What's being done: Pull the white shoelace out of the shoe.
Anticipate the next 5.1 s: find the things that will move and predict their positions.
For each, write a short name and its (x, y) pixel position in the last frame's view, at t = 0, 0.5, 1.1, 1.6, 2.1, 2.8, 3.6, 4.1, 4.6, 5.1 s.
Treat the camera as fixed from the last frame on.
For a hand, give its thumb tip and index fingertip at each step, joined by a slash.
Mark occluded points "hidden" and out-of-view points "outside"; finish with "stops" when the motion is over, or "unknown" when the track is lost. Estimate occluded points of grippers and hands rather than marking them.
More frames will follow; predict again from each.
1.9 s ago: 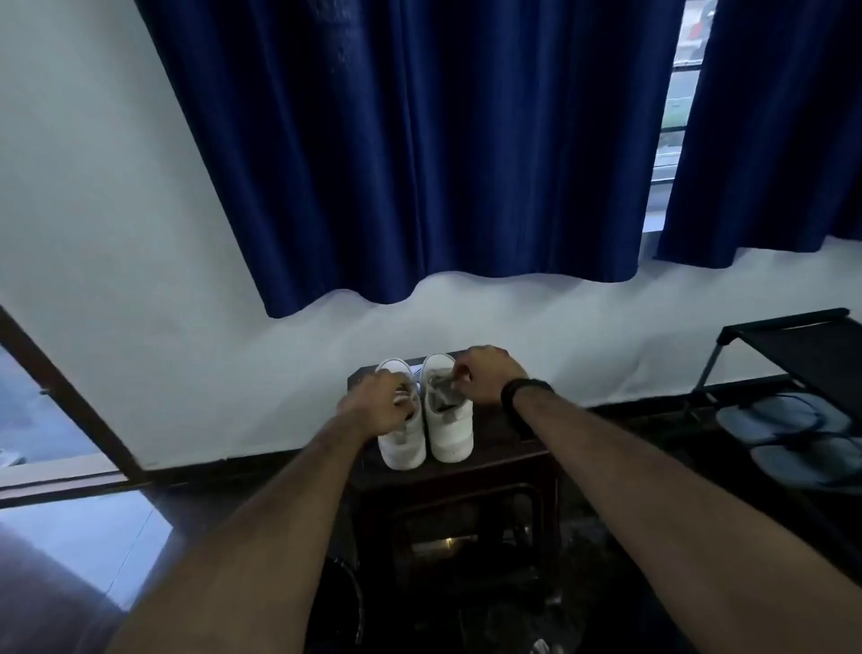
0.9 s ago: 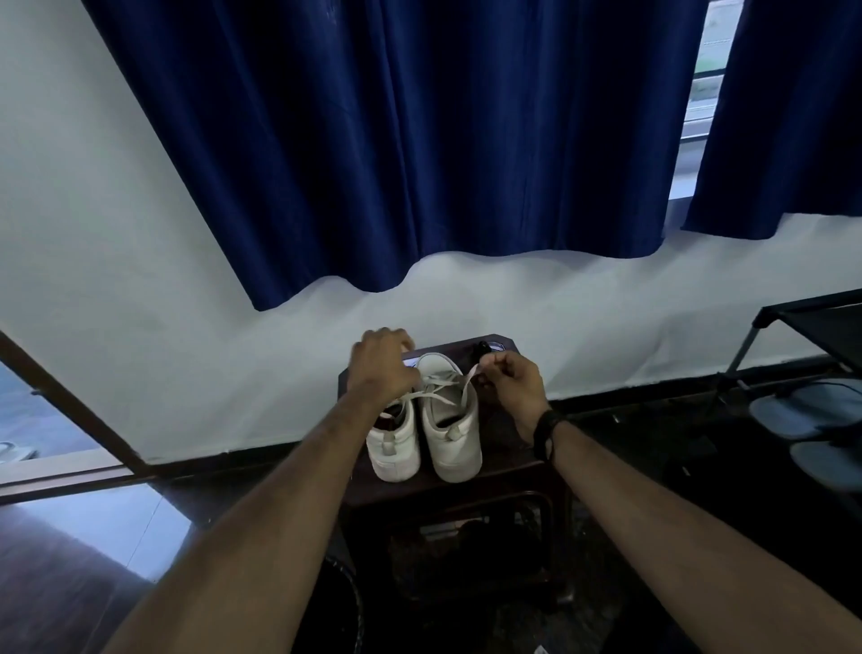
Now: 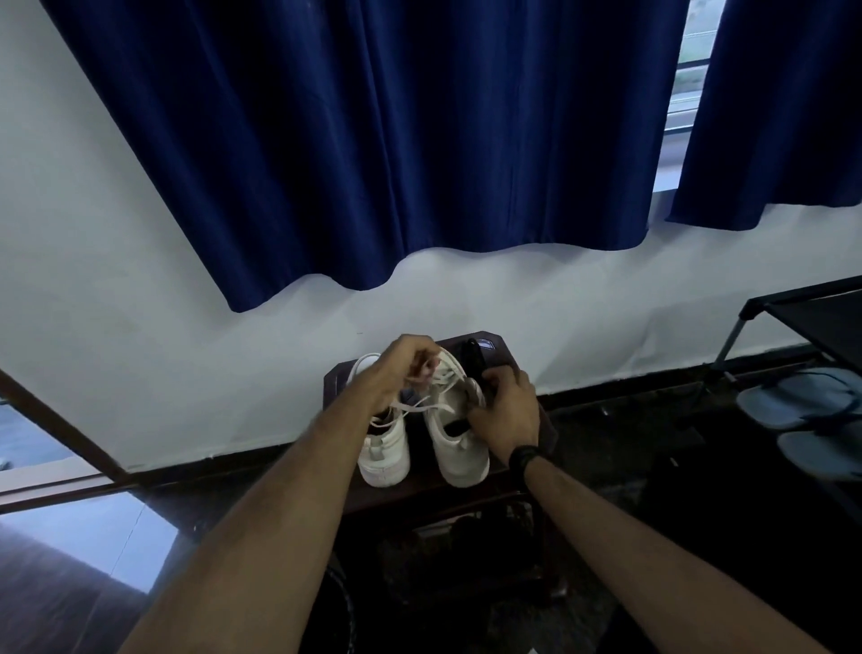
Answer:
white shoelace: (438, 384) (472, 377) (431, 388) (404, 344) (412, 397) (451, 362) (460, 373) (460, 377) (427, 392) (442, 382)
left hand: (439, 355)/(438, 367) (446, 380)/(445, 392) (430, 376)/(413, 394) (360, 299)/(374, 316) (344, 376)/(287, 394) (439, 426)/(404, 386) (439, 430)/(399, 384) (437, 426)/(404, 386) (449, 410)/(417, 386) (451, 415)/(421, 385)
right hand: (468, 406)/(482, 383) (517, 372)/(527, 378) (470, 394)/(475, 397) (474, 402)/(474, 399) (473, 401)/(478, 395) (470, 350)/(463, 353) (508, 346)/(502, 340) (474, 350)/(469, 348) (453, 398)/(456, 399) (465, 363)/(462, 332)

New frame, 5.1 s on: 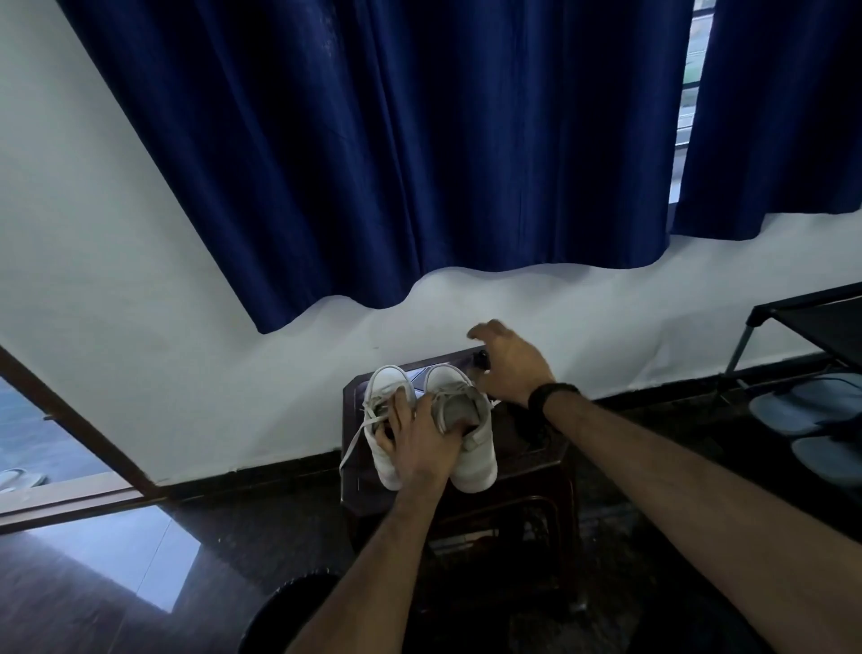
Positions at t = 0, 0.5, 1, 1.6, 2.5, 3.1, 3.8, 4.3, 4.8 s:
white shoelace: (455, 390) (466, 388) (451, 368) (431, 388) (411, 397) (451, 384) (446, 392) (461, 387) (475, 358)
left hand: (464, 421)/(435, 393) (455, 394)/(458, 397) (441, 369)/(450, 374) (395, 377)/(388, 369) (361, 362)/(351, 352) (440, 367)/(444, 375) (441, 418)/(440, 401) (438, 424)/(433, 407) (437, 427)/(434, 413)
right hand: (476, 371)/(473, 342) (474, 391)/(483, 388) (478, 394)/(487, 391) (475, 390)/(486, 388) (478, 393)/(489, 389) (479, 394)/(491, 389) (468, 397)/(461, 392) (488, 380)/(480, 362) (508, 335)/(504, 333)

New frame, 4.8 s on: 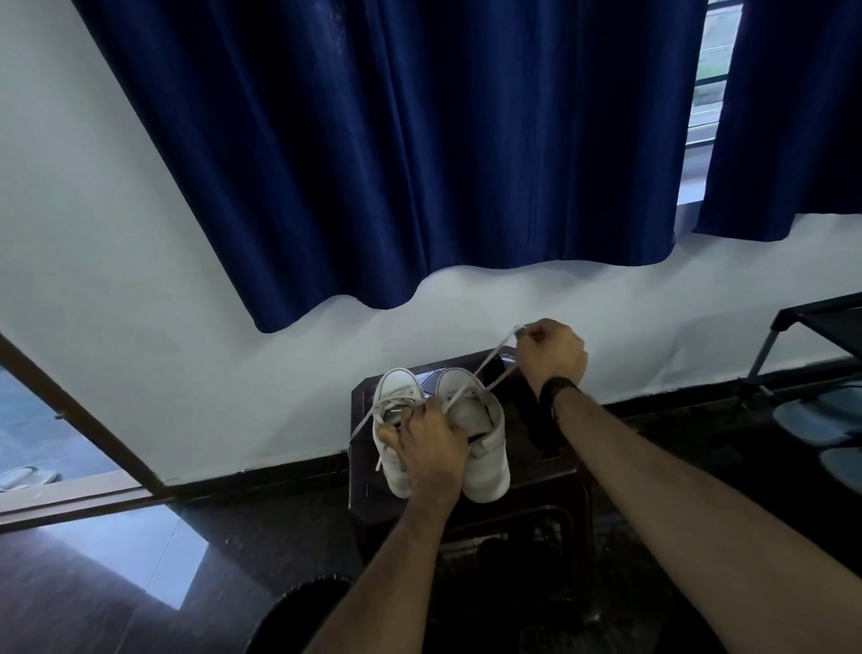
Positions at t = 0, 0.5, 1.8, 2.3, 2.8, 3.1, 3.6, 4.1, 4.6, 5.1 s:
white shoelace: (488, 363) (452, 394) (501, 403) (553, 392) (468, 370) (454, 371) (475, 394) (424, 350) (477, 393) (437, 395)
left hand: (447, 433)/(444, 418) (444, 432)/(443, 423) (457, 421)/(463, 389) (476, 412)/(472, 409) (458, 359)/(462, 366) (426, 339)/(428, 348) (464, 402)/(464, 392) (366, 317)/(370, 311) (465, 395)/(461, 402) (359, 333)/(342, 329)
right hand: (522, 338)/(517, 337) (469, 379)/(466, 381) (496, 382)/(503, 370) (494, 404)/(497, 405) (497, 409)/(499, 405) (494, 410)/(496, 406) (491, 407)/(498, 405) (498, 406)/(501, 407) stops

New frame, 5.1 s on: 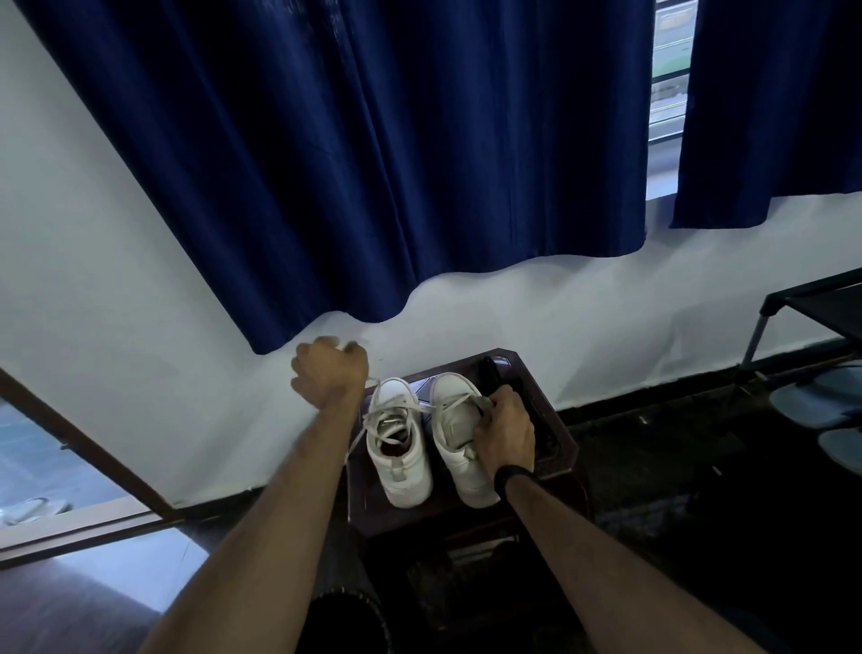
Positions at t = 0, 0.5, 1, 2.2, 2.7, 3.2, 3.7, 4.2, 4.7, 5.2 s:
white shoelace: (428, 403) (446, 401) (465, 389) (471, 368) (528, 389) (507, 410) (524, 395) (525, 395) (515, 395) (468, 382)
left hand: (347, 347)/(331, 344) (442, 425)/(442, 425) (442, 422)/(440, 420) (442, 427)/(440, 417) (439, 425)/(440, 425) (451, 426)/(456, 392) (471, 421)/(470, 396) (462, 400)/(455, 394) (466, 408)/(458, 407) (446, 368)/(453, 376)
right hand: (491, 409)/(492, 408) (461, 418)/(455, 415) (485, 375)/(480, 356) (505, 349)/(493, 343) (455, 395)/(460, 398) (500, 372)/(515, 368) (483, 408)/(487, 414) (486, 416)/(484, 413) (485, 418)/(487, 409) (489, 419)/(491, 409)

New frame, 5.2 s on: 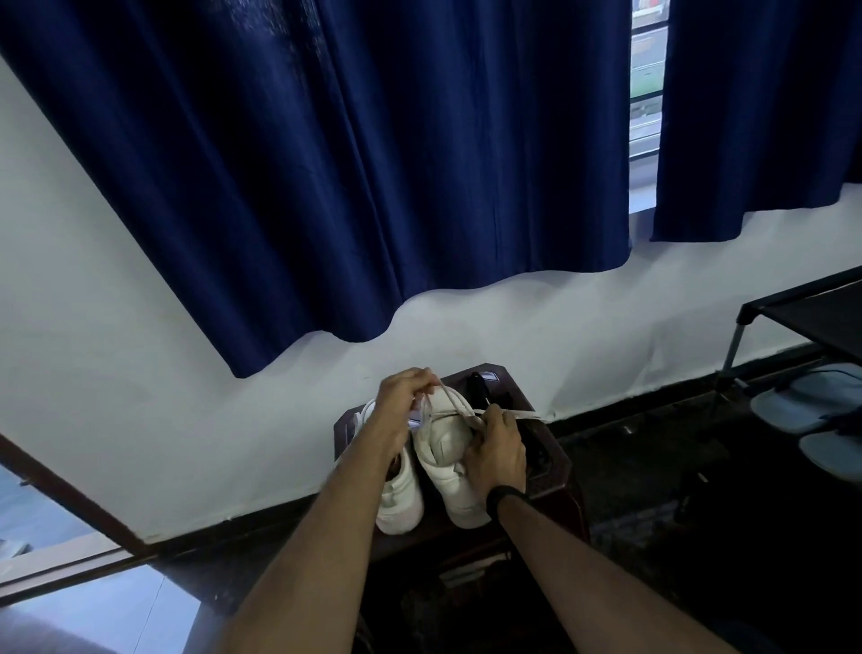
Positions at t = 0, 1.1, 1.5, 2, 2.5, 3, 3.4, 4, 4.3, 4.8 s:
white shoelace: (458, 399) (444, 397) (453, 413) (436, 391) (430, 422) (432, 418) (449, 408) (460, 388) (430, 421) (451, 412)
left hand: (435, 385)/(443, 394) (396, 377)/(411, 373) (426, 409)/(431, 384) (395, 375)/(406, 372) (399, 400)/(371, 384) (427, 439)/(419, 426) (427, 440)/(416, 421) (433, 458)/(425, 446) (430, 451)/(424, 454) (425, 438)/(421, 438)
right hand: (481, 436)/(482, 426) (480, 438)/(482, 425) (479, 438)/(480, 427) (477, 437)/(482, 428) (478, 432)/(483, 428) (443, 415)/(440, 414) (467, 398)/(465, 386) (474, 384)/(471, 382) (439, 420)/(442, 418) (467, 391)/(461, 364)

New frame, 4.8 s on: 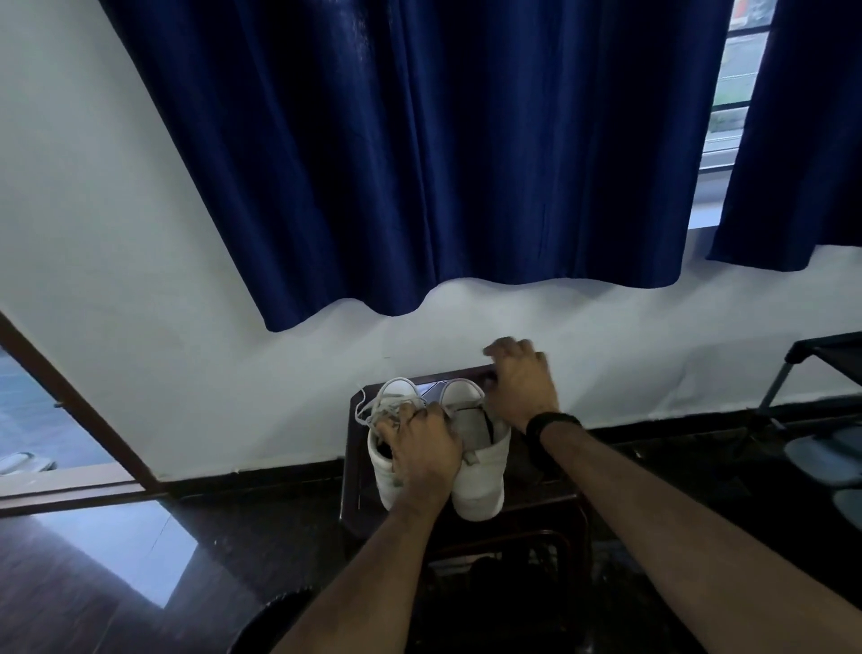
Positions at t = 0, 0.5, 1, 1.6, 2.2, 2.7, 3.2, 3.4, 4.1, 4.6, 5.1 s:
white shoelace: (471, 403) (488, 364) (461, 409) (509, 365) (517, 395) (495, 403) (489, 400) (502, 395) (483, 398) (496, 392) (448, 387)
left hand: (441, 425)/(437, 424) (441, 429)/(440, 421) (442, 435)/(439, 434) (436, 444)/(433, 426) (470, 404)/(474, 402) (466, 391)/(462, 400) (438, 383)/(442, 361) (479, 408)/(479, 406) (432, 365)/(416, 364) (465, 393)/(467, 395) (462, 348)/(446, 351)
right hand: (491, 385)/(488, 357) (519, 357)/(508, 350) (470, 401)/(468, 402) (518, 378)/(527, 369) (487, 430)/(494, 425) (494, 434)/(498, 422) stops

